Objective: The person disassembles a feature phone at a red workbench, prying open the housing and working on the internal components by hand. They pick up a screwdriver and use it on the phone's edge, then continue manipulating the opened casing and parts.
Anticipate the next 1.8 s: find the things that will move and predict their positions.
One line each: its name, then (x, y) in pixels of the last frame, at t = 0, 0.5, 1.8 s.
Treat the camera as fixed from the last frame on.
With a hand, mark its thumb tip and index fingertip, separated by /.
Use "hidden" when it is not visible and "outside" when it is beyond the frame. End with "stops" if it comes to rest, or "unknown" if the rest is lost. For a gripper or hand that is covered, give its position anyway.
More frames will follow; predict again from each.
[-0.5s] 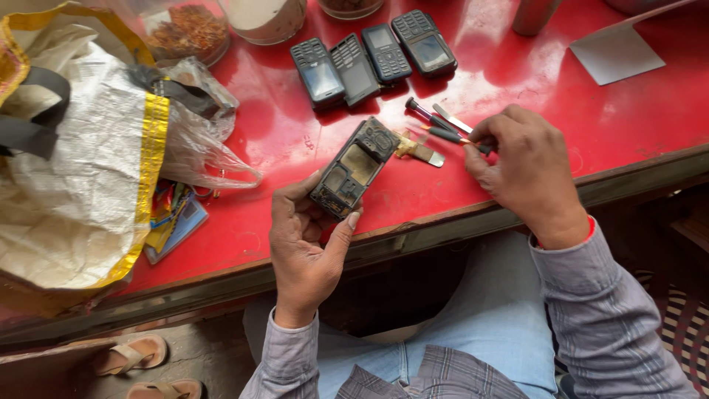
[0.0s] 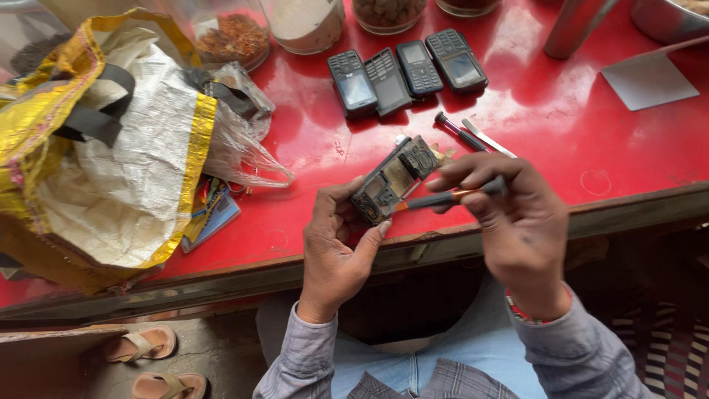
grey and orange screwdriver: (449, 197) (412, 206) (409, 197)
right hand: (471, 200)/(474, 187) (414, 209)/(422, 194) (392, 209)/(422, 170)

